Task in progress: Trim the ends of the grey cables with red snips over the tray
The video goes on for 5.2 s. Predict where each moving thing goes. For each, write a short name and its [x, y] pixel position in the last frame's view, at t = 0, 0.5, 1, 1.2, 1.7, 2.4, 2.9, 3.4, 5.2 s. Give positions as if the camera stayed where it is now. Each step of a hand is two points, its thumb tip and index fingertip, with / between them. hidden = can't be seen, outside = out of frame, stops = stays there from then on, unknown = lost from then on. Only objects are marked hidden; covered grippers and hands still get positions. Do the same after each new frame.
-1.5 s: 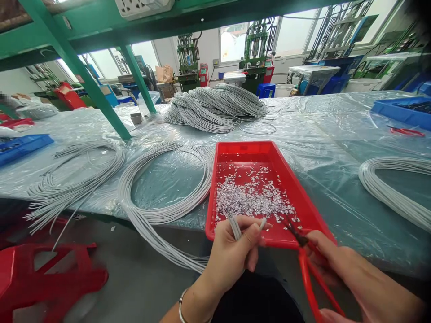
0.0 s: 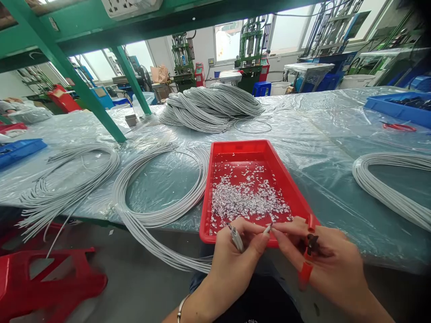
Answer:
red-handled snips: [309, 249] [291, 238] [312, 240] [312, 238] [273, 196] [288, 236] [290, 237] hidden [318, 237]
bunch of grey cables: [237, 240] [237, 234] [242, 233] [240, 233] [225, 227] [225, 223] [226, 222] [229, 217] [234, 232]
left hand: [276, 229]/[268, 238] [263, 223]/[267, 235] [272, 230]/[270, 248] [272, 226]/[268, 242] [250, 214]/[255, 214] [250, 211]/[255, 214] [255, 213]/[259, 215] [253, 207]/[256, 210] [248, 228]/[253, 234]
right hand: [279, 230]/[270, 235] [280, 233]/[295, 257] [269, 232]/[262, 234] [265, 229]/[275, 244] [277, 207]/[269, 195] [294, 254]/[268, 216] [294, 251]/[269, 218] unknown

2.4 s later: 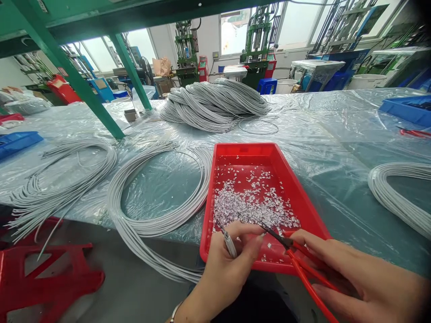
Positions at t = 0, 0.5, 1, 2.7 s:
red-handled snips: [300, 258] [302, 260] hidden [342, 272]
bunch of grey cables: [230, 244] [231, 245] [234, 237] [240, 257]
left hand: [260, 234]/[264, 234] [266, 237]/[269, 237] [264, 230]/[265, 229] [258, 258]/[261, 258]

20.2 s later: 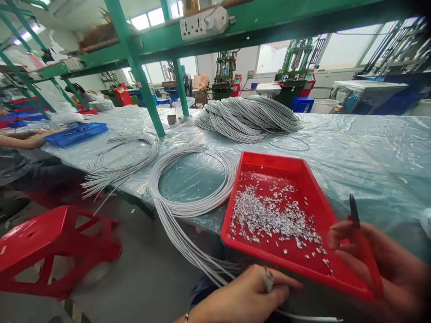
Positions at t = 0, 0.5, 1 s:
bunch of grey cables: [268, 281] [266, 246] [242, 252]
left hand: [301, 292]/[301, 299] [278, 258]/[273, 256] [277, 250]/[280, 251]

